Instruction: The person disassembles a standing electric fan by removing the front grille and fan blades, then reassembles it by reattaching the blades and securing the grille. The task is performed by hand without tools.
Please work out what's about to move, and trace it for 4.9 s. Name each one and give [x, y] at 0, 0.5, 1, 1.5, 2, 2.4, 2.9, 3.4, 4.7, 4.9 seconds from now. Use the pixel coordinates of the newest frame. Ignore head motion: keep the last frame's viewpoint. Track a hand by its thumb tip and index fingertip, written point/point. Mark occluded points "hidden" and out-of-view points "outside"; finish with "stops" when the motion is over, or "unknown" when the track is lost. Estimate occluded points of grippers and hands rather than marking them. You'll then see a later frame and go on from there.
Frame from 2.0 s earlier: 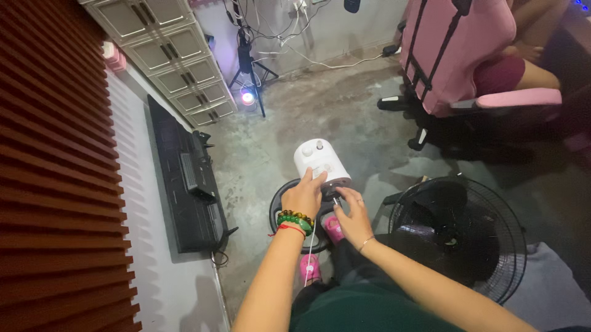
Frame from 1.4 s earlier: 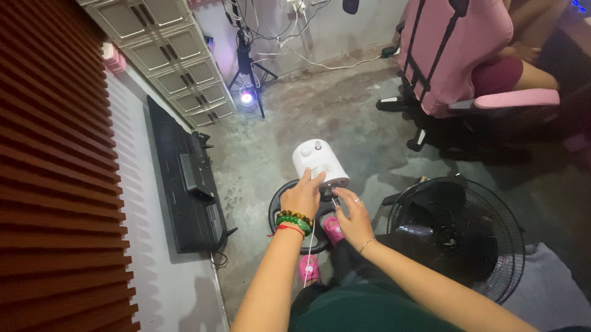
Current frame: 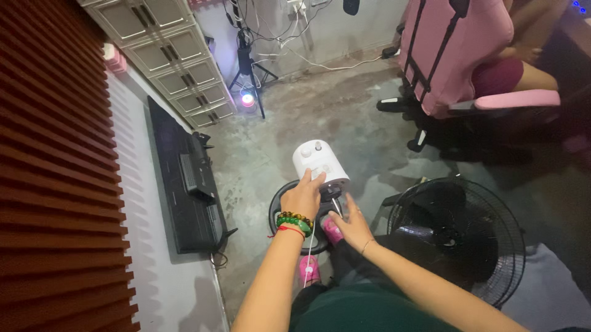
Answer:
right hand: [332, 215]/[349, 193] [333, 215]/[342, 189] [333, 215]/[338, 201] [333, 217]/[346, 187] [334, 215]/[343, 195] [333, 215]/[355, 193] [336, 217]/[344, 197] [335, 217]/[356, 188] [326, 194]/[343, 191] [331, 190]/[334, 198]

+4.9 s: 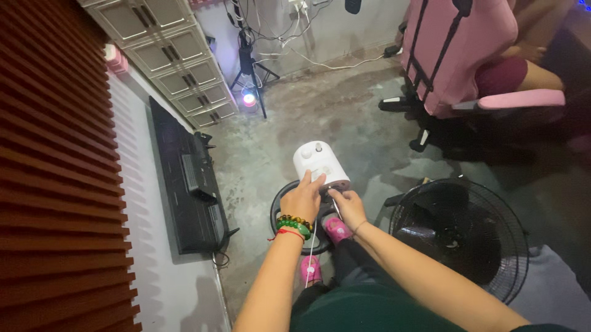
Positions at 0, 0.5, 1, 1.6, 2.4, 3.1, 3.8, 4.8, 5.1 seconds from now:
right hand: [331, 190]/[335, 198] [349, 194]/[347, 194] [324, 201]/[341, 190] [342, 188]/[338, 195] [339, 190]/[333, 197] [329, 195]/[343, 191] stops

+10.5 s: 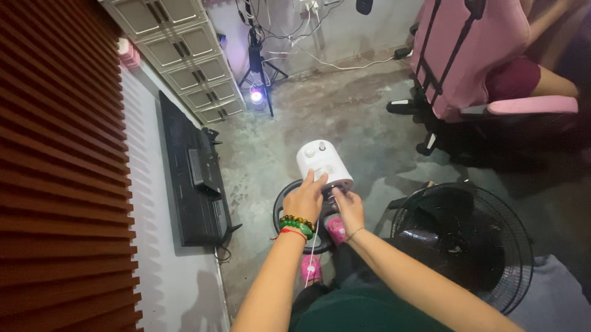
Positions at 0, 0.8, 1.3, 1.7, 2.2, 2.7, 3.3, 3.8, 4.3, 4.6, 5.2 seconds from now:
left hand: [318, 195]/[325, 176] [321, 195]/[327, 175] [319, 195]/[326, 176] [319, 195]/[326, 176] [319, 195]/[326, 177] [320, 194]/[326, 175] [320, 195]/[327, 176] [318, 196]/[324, 175] [317, 198]/[326, 173] [301, 248]/[299, 221] [265, 295]/[264, 283]
right hand: [337, 191]/[339, 189] [346, 189]/[333, 197] [333, 192]/[333, 194] [333, 192]/[342, 191] [337, 191]/[343, 192] [337, 188]/[335, 195] [339, 189]/[334, 197] [340, 191]/[340, 199] [342, 195]/[338, 199] [390, 230]/[385, 231] [466, 297]/[468, 295]

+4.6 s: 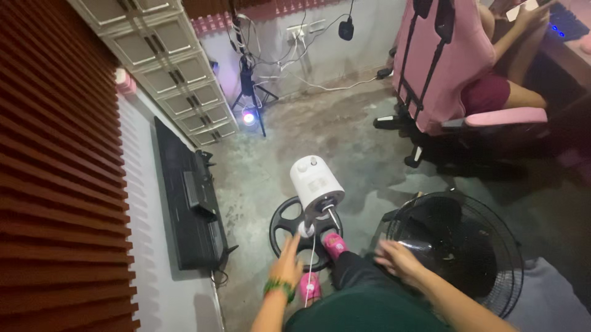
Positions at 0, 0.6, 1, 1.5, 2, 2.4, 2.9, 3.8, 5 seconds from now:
black wire fan grille: [453, 254] [453, 254] [453, 254] [453, 254] [453, 254] [453, 254] [451, 245] [463, 239] [356, 204]
left hand: [297, 266]/[294, 240] [265, 317]/[263, 305] [315, 272]/[319, 260] [366, 224]/[365, 213] [385, 240]/[384, 237] [389, 250]/[378, 238] [389, 243]/[381, 237] [386, 245]/[379, 225] [279, 297]/[257, 270]
right hand: [381, 242]/[377, 244] [458, 302]/[460, 301] [397, 277]/[395, 272] [432, 293]/[429, 292] [419, 266]/[414, 263] outside [456, 315]/[451, 310] [485, 273]/[487, 261] [468, 183]/[487, 164]

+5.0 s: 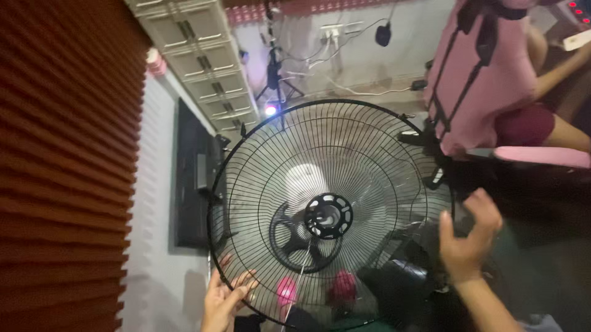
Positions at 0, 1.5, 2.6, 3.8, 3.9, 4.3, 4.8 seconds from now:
black wire fan grille: [329, 216] [309, 255] [312, 239] [313, 234] [314, 234] [310, 233] [309, 238]
left hand: [243, 288]/[230, 258] [239, 289]/[219, 267] [277, 227]/[288, 206] [274, 214]/[287, 194] [273, 214]/[286, 193] [274, 207]/[285, 191] [283, 219]/[292, 200]
right hand: [445, 216]/[468, 201] [360, 228]/[352, 205] [324, 225]/[319, 206] [322, 210]/[318, 192] [321, 209]/[317, 191] [318, 204]/[315, 186] [328, 220]/[326, 202]

